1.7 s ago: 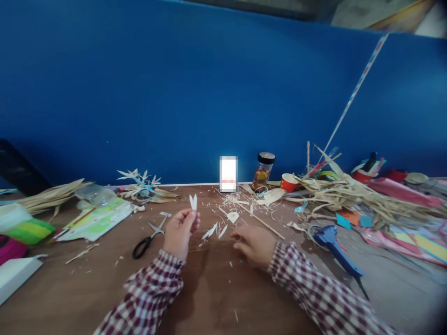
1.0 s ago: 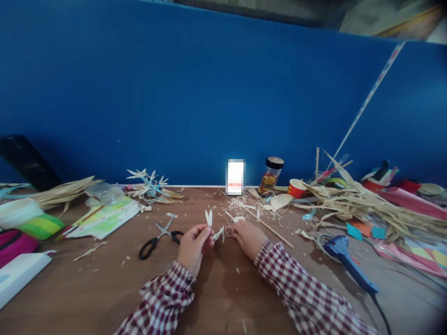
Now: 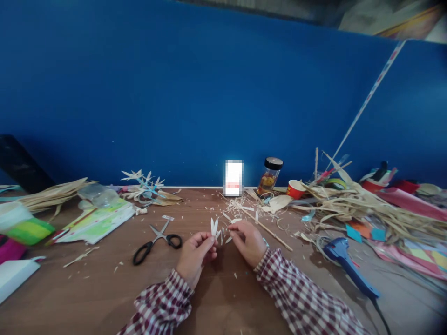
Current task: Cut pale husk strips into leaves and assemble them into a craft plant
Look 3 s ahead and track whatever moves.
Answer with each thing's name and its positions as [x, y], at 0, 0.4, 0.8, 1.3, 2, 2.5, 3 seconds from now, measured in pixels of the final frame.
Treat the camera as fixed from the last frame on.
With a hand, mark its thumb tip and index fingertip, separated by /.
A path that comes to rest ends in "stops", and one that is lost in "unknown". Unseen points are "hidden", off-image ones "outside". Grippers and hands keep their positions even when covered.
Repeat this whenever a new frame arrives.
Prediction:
pale V-shaped husk leaf pair: [214, 227] [226, 238] [227, 239] [226, 237] [204, 221] [208, 220] [201, 226]
left hand: [217, 237]/[214, 239] [228, 248]/[224, 250] [230, 249]/[226, 251] [227, 246]/[224, 249] [206, 231]/[204, 230] [207, 231]/[206, 232] [195, 227]/[195, 233]
right hand: [233, 232]/[228, 230] [228, 234]/[228, 239] [228, 234]/[231, 239] [229, 233]/[230, 237] [234, 230]/[231, 231] [222, 299]/[219, 283] unknown

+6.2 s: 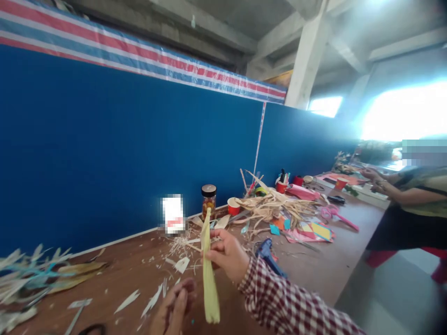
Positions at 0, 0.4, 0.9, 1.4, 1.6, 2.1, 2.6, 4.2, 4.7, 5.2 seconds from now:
wide pale green corn husk: [209, 270] [166, 327] [158, 334] outside outside outside outside hidden [242, 196] [237, 197]
narrow pale green husk strip: hidden hidden hidden hidden hidden hidden hidden [156, 334] [175, 293] [174, 301]
left hand: [186, 293]/[190, 281] [172, 330]/[177, 318] [163, 333]/[164, 330] [165, 326]/[167, 332] [166, 326]/[167, 334] [169, 329]/[170, 334] [170, 332]/outside [157, 312]/[156, 321] [183, 297]/[184, 299] unknown
right hand: [205, 251]/[209, 237] [176, 292]/[177, 274] outside/[166, 312] [170, 320]/[170, 310] outside/[167, 319] [168, 333]/[168, 324] [171, 329]/[170, 334] unknown

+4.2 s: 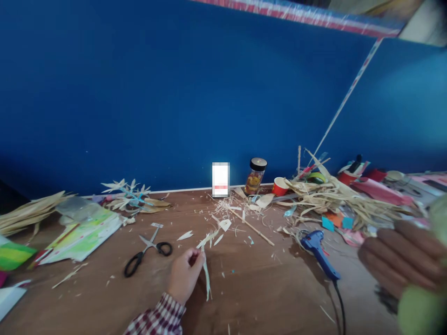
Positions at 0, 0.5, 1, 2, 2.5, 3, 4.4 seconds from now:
narrow pale green husk strip: [205, 267] [221, 245] [220, 251] [218, 263] [224, 252] [222, 254] [219, 251]
left hand: [206, 252]/[205, 258] [228, 251]/[227, 252] unknown

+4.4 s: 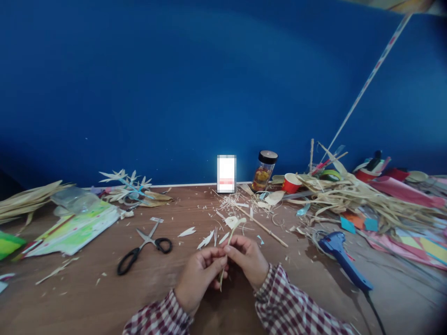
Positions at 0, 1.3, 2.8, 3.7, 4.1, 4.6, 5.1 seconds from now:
narrow pale green husk strip: [227, 249] [217, 252] stops
left hand: [227, 257]/[229, 257] [221, 251]/[220, 255] [219, 250]/[218, 257] [222, 254]/[220, 253] [222, 253]/[219, 255] [221, 253]/[220, 256] [222, 254]/[221, 258]
right hand: [226, 247]/[223, 247] [218, 262]/[223, 248] [222, 254]/[224, 246] [223, 252]/[225, 245] [222, 252]/[225, 244] [221, 251]/[221, 248] [221, 250]/[222, 256]

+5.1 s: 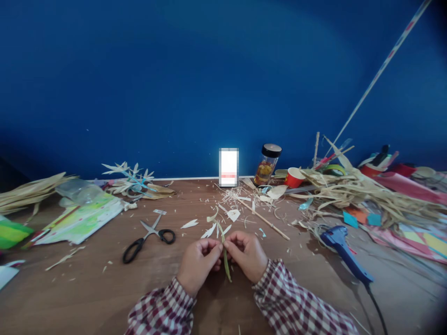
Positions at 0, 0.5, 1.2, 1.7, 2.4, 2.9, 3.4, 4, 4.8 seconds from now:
narrow pale green husk strip: [223, 244] [223, 244] [217, 238] [160, 230] [214, 169] [325, 189] hidden hidden hidden
thin pale husk sliver: hidden hidden hidden [232, 216] [248, 216] [241, 211] [233, 206] [221, 238] [226, 228]
left hand: [225, 245]/[224, 249] [224, 244]/[223, 249] [219, 244]/[220, 250] [165, 230]/[164, 232] [217, 182]/[216, 185] [321, 183]/[320, 179] [259, 226]/[266, 226] [213, 238]/[218, 238] [218, 237]/[223, 241]
right hand: [224, 241]/[225, 247] [224, 243]/[225, 247] [224, 244]/[225, 249] [257, 214]/[258, 219] [254, 214]/[254, 216] unknown

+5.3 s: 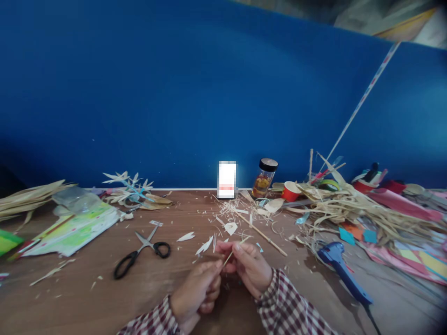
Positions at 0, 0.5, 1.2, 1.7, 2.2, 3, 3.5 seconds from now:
thin pale husk sliver: [229, 257] [233, 262] [237, 268] [237, 269] [233, 273] [225, 272] [224, 262]
left hand: [225, 259]/[227, 275] [234, 286]/[229, 289] [234, 284]/[227, 288] [237, 284]/[237, 294] [235, 285]/[228, 288] [223, 278]/[220, 282] [221, 271]/[217, 275]
right hand: [234, 245]/[223, 247] [229, 258]/[229, 264] [229, 253]/[236, 264] [229, 253]/[241, 264] unknown

